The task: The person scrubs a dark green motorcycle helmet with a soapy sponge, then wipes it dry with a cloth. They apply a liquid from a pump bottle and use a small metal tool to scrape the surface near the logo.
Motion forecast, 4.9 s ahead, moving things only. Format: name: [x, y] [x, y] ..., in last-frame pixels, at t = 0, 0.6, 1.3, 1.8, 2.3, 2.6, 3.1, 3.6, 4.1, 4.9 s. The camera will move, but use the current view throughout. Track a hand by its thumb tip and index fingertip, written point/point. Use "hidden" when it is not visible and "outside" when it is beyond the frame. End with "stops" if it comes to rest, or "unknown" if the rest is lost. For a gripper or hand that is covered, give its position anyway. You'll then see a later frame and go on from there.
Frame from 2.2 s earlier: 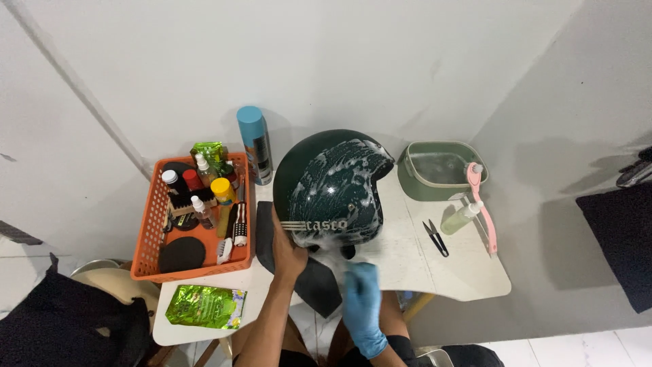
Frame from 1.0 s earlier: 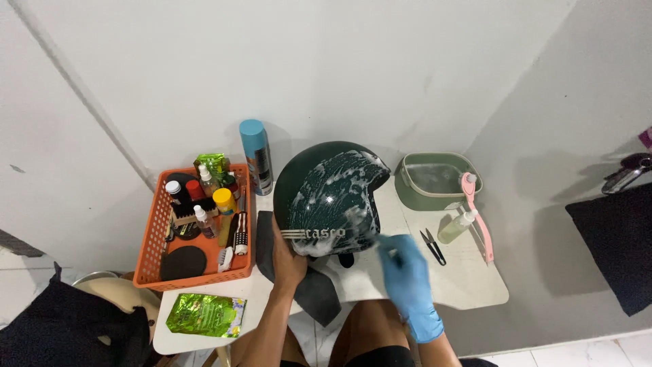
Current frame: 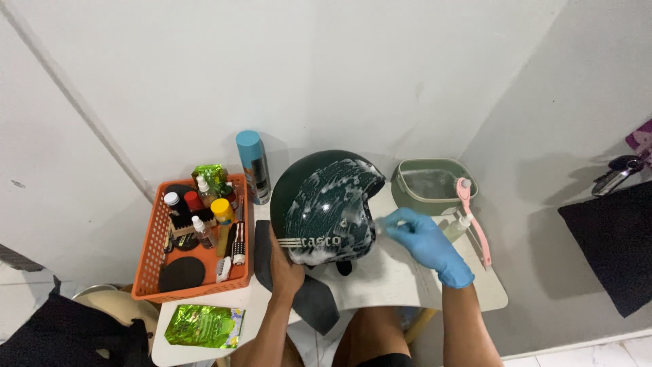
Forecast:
clear toothbrush: [379, 223] [392, 188] [384, 173] [346, 185] [320, 207] [314, 250] [375, 268] [369, 266] [359, 254] [394, 189]
right hand: [384, 230]/[378, 222] [402, 200]/[399, 194] [392, 182]/[389, 176] [351, 194]/[345, 187] [334, 221]/[328, 215] [332, 254]/[329, 246] [385, 277]/[387, 269] [376, 281]/[376, 272] [366, 272]/[362, 274] [402, 202]/[399, 193]

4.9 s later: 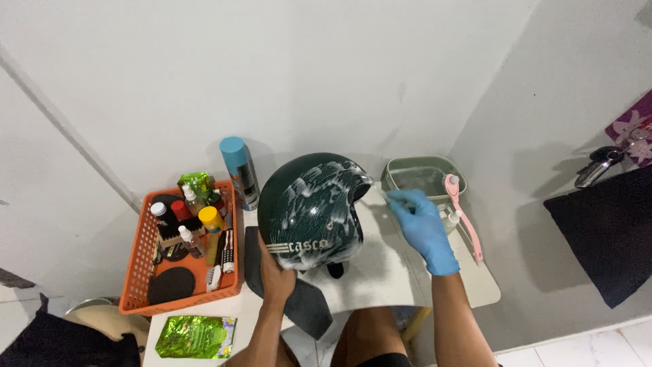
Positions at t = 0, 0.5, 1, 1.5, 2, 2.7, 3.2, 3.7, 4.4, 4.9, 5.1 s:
clear toothbrush: [381, 193] [376, 195] [377, 226] [374, 246] [351, 277] [360, 278] [366, 248] [359, 240] [321, 236] [318, 234] [322, 224]
right hand: [390, 205]/[386, 197] [386, 203]/[381, 196] [388, 235]/[381, 235] [386, 249]/[382, 249] [360, 290]/[358, 281] [367, 292]/[366, 280] [373, 260]/[371, 254] [372, 246]/[368, 238] [329, 245]/[327, 241] [331, 236]/[328, 235] [331, 232]/[327, 225]

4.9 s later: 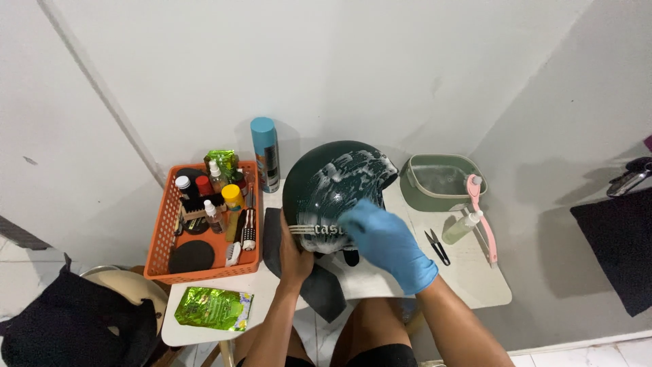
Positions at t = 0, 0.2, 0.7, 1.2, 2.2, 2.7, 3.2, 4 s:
clear toothbrush: [332, 221] [338, 211] [392, 169] [394, 171] [401, 189] [401, 179] [375, 186] [427, 184]
right hand: [345, 224]/[341, 223] [346, 220]/[343, 213] [400, 180]/[394, 173] [401, 180]/[399, 174] [410, 202]/[408, 196] [405, 186]/[406, 179] [374, 192]/[369, 185] [428, 207]/[431, 195]

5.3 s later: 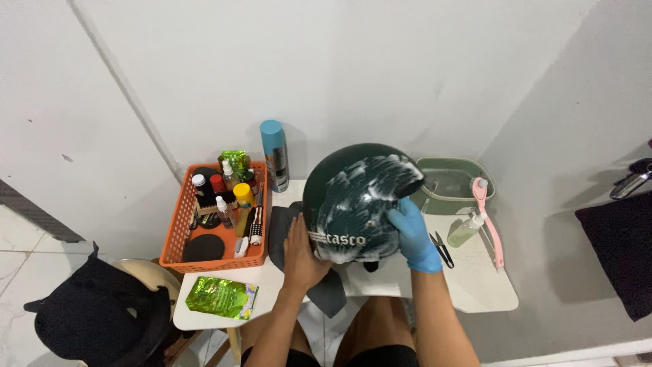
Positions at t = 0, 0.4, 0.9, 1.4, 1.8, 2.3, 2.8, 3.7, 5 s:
dark green motorcycle helmet: [359, 203] [404, 175] [384, 197] [375, 207] [362, 215] [374, 220] [375, 222] [381, 214] [391, 212]
dark grey cloth: [314, 275] [307, 246] [318, 243] [400, 191] [387, 191] [402, 192] [401, 199] [353, 263] [401, 213]
left hand: [332, 255]/[302, 212] [320, 257]/[296, 229] [280, 235]/[275, 224] [381, 212]/[383, 185] [415, 216]/[417, 193] [418, 207]/[415, 178] [411, 222]/[421, 200] [359, 289]/[360, 266] [412, 242]/[433, 226]
right hand: [388, 207]/[384, 185] [442, 202]/[439, 180] [408, 219]/[396, 192] [374, 237]/[371, 222] [364, 254]/[364, 231] [375, 247]/[365, 243] [445, 194]/[410, 179] [440, 203]/[419, 187] [453, 207]/[427, 196]

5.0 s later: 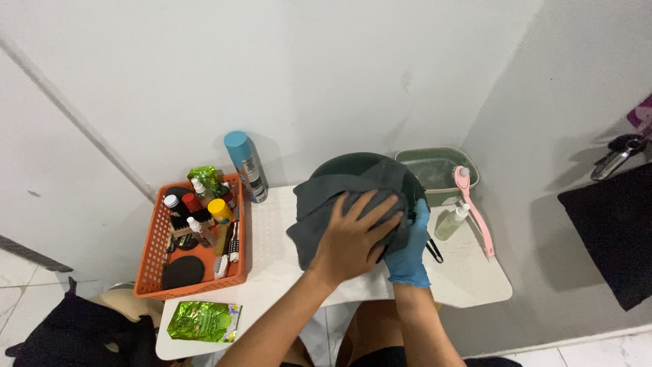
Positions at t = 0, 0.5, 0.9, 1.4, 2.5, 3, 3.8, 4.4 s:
dark green motorcycle helmet: [365, 207] [362, 208] [360, 209] [360, 210] [360, 214] [354, 211] [341, 215] [358, 223]
dark grey cloth: [346, 215] [324, 273] [305, 258] [326, 262] [340, 218] [322, 262] [284, 265] [285, 250]
left hand: [383, 238]/[400, 219] [342, 306]/[352, 280] [309, 248]/[290, 223] [368, 282]/[362, 248] [398, 238]/[405, 181] [357, 278]/[345, 248] [286, 246]/[265, 224] [311, 232]/[301, 194]
right hand: [425, 196]/[400, 187] [420, 203]/[407, 184] [417, 206]/[400, 186] [414, 206]/[388, 187] [416, 218]/[386, 199] [415, 217]/[395, 199] [407, 216]/[391, 193] [414, 230]/[393, 205]

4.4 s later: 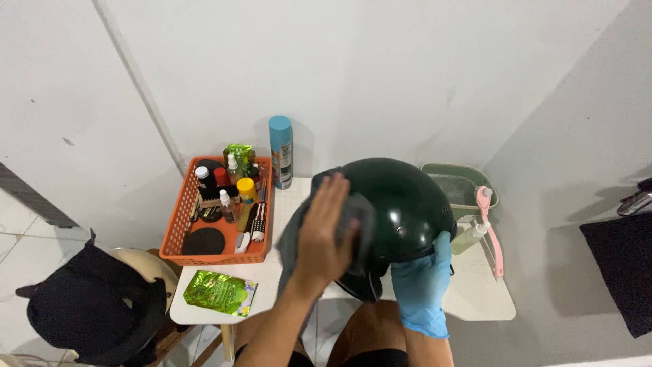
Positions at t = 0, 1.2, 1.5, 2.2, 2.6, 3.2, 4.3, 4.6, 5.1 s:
dark green motorcycle helmet: [388, 221] [369, 226] [365, 216] [369, 208] [369, 206] [367, 214] [367, 209] [364, 206] [351, 192]
dark grey cloth: [324, 232] [300, 258] [304, 264] [296, 241] [363, 214] [353, 210] [312, 261] [305, 267] [306, 244]
left hand: [354, 219]/[347, 182] [299, 229]/[287, 214] [301, 237]/[297, 224] [290, 242]/[297, 226] [389, 238]/[402, 221] [364, 226]/[371, 209] [302, 265]/[307, 251] [295, 248]/[292, 229] [329, 233]/[319, 244]
right hand: [445, 235]/[424, 210] [438, 198]/[416, 192] [430, 196]/[404, 193] [385, 226]/[389, 207] [380, 231]/[385, 217] [377, 253]/[389, 238] [397, 225]/[397, 211] [400, 213]/[400, 192] [386, 205]/[379, 193]

